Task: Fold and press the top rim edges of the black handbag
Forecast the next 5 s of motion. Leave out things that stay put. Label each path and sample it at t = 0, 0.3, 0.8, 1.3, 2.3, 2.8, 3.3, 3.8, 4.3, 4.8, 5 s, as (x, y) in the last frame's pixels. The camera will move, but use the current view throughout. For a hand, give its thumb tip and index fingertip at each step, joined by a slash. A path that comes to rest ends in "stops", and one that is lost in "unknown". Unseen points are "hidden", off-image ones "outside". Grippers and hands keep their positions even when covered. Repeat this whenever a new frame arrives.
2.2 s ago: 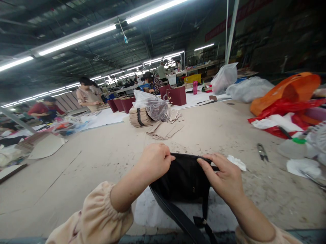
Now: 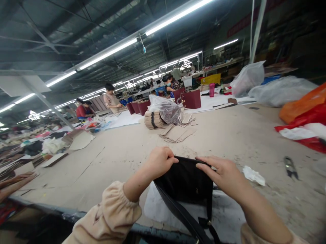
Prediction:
black handbag: (185, 188) (187, 188) (178, 186) (178, 187) (194, 184) (192, 186) (197, 185) (194, 185) (198, 187) (201, 189) (201, 189)
left hand: (177, 160)/(174, 162) (177, 160)/(174, 163) (175, 160)/(173, 164) (169, 163)/(168, 165) (186, 154)/(183, 157) (185, 154)/(182, 158) (185, 153)/(183, 157) (187, 158)/(181, 161) (189, 156)/(185, 160) (189, 153)/(186, 157) (189, 152)/(185, 157)
right hand: (198, 165)/(195, 160) (199, 163)/(196, 161) (182, 161)/(181, 159) (185, 161)/(186, 163) (204, 162)/(203, 156) (192, 157)/(195, 160) (205, 161)/(208, 164) (192, 157)/(191, 155) (201, 160)/(201, 161) (199, 159)/(199, 153) (198, 157)/(197, 155)

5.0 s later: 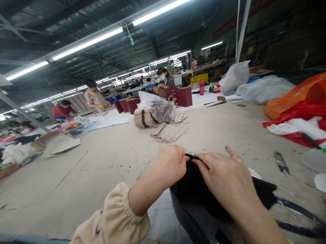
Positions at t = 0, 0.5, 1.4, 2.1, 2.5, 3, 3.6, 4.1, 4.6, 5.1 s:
black handbag: (205, 202) (210, 207) (224, 213) (221, 210) (220, 208) (219, 210) (220, 211) (221, 211) (217, 211) (213, 214)
left hand: (187, 156)/(183, 162) (189, 174)/(184, 165) (199, 162)/(196, 167) (196, 158)/(194, 164) (197, 158)/(194, 163) (195, 158)/(193, 165) (200, 168)/(195, 161) (200, 158)/(202, 161) (193, 153)/(191, 157) (194, 164)/(194, 164)
right hand: (198, 161)/(196, 158) (200, 160)/(201, 166) (215, 164)/(214, 165) (213, 164)/(210, 163) (211, 167)/(209, 162) (207, 161)/(205, 165) (207, 161)/(205, 166) (206, 162)/(205, 167) (203, 164)/(201, 169) (202, 165)/(200, 170)

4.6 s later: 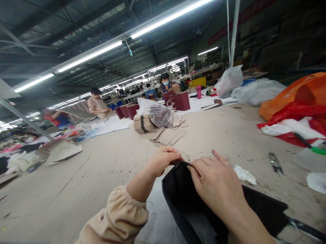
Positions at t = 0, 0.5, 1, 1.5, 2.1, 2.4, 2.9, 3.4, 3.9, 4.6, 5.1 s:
black handbag: (205, 210) (201, 213) (200, 212) (200, 212) (201, 211) (201, 211) (201, 213) (203, 213) (204, 214) (202, 212) (200, 215)
left hand: (184, 156)/(182, 160) (185, 166)/(185, 166) (186, 164)/(185, 166) (177, 151)/(177, 156) (177, 163)/(180, 160) (181, 160)/(184, 164) (163, 160)/(162, 152) (184, 176)/(181, 171) (179, 165)/(175, 173) (177, 165)/(174, 172) (179, 169)/(176, 169)
right hand: (193, 166)/(192, 172) (192, 167)/(191, 172) (192, 168)/(191, 173) (192, 167)/(190, 172) (192, 167)/(192, 173) (193, 168)/(193, 173) (193, 166)/(193, 172) (193, 165)/(195, 169) (192, 166)/(194, 171) (188, 168)/(188, 165) (187, 166)/(186, 166)

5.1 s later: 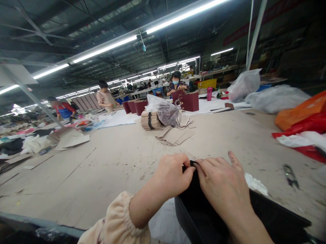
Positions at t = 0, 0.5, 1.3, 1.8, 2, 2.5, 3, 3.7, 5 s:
black handbag: (212, 217) (213, 226) outside outside (200, 241) (207, 238) (205, 234) (205, 232) (210, 229)
right hand: (200, 166)/(197, 167) (196, 165)/(198, 170) (206, 176)/(219, 192) (206, 176)/(216, 191) (206, 177)/(217, 192) (214, 178)/(223, 192) (212, 177)/(220, 190) (212, 177)/(214, 182) (208, 172)/(206, 175)

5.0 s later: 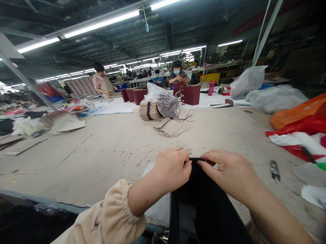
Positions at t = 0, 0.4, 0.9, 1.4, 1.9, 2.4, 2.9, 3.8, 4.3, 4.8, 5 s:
black handbag: (200, 210) (201, 209) (201, 210) (199, 209) (200, 209) (200, 208) (201, 207) (194, 207) stops
left hand: (188, 161)/(185, 167) (188, 160)/(185, 164) (191, 167)/(187, 166) (186, 166)/(187, 161) (186, 162)/(187, 164) (184, 160)/(182, 163) (184, 159)/(182, 162) (177, 162)/(176, 169) (180, 167)/(184, 164) (185, 164)/(184, 166) (183, 164)/(184, 165)
right hand: (203, 161)/(201, 165) (201, 162)/(201, 162) (198, 159)/(201, 165) (198, 158)/(203, 165) (197, 159)/(204, 166) (197, 159)/(203, 166) (198, 160)/(195, 155) (193, 159)/(191, 163) stops

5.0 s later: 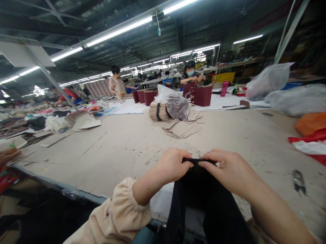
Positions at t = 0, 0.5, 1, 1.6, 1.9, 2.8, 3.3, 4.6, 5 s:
black handbag: (202, 209) (204, 211) (196, 206) (191, 214) (194, 215) (199, 214) (190, 212) (200, 221) (197, 219)
left hand: (192, 164)/(193, 166) (188, 165)/(191, 162) (177, 168)/(181, 164) (177, 174)/(185, 165) (180, 174)/(188, 164) (179, 173)/(190, 163) (175, 168)/(178, 161) (192, 167)/(191, 167) (193, 166)/(191, 167)
right hand: (203, 162)/(200, 164) (205, 162)/(201, 164) (198, 163)/(194, 162) (189, 167)/(185, 164) (191, 164)/(189, 164) (197, 166)/(192, 158) (209, 183)/(206, 155) (217, 173)/(205, 155) outside

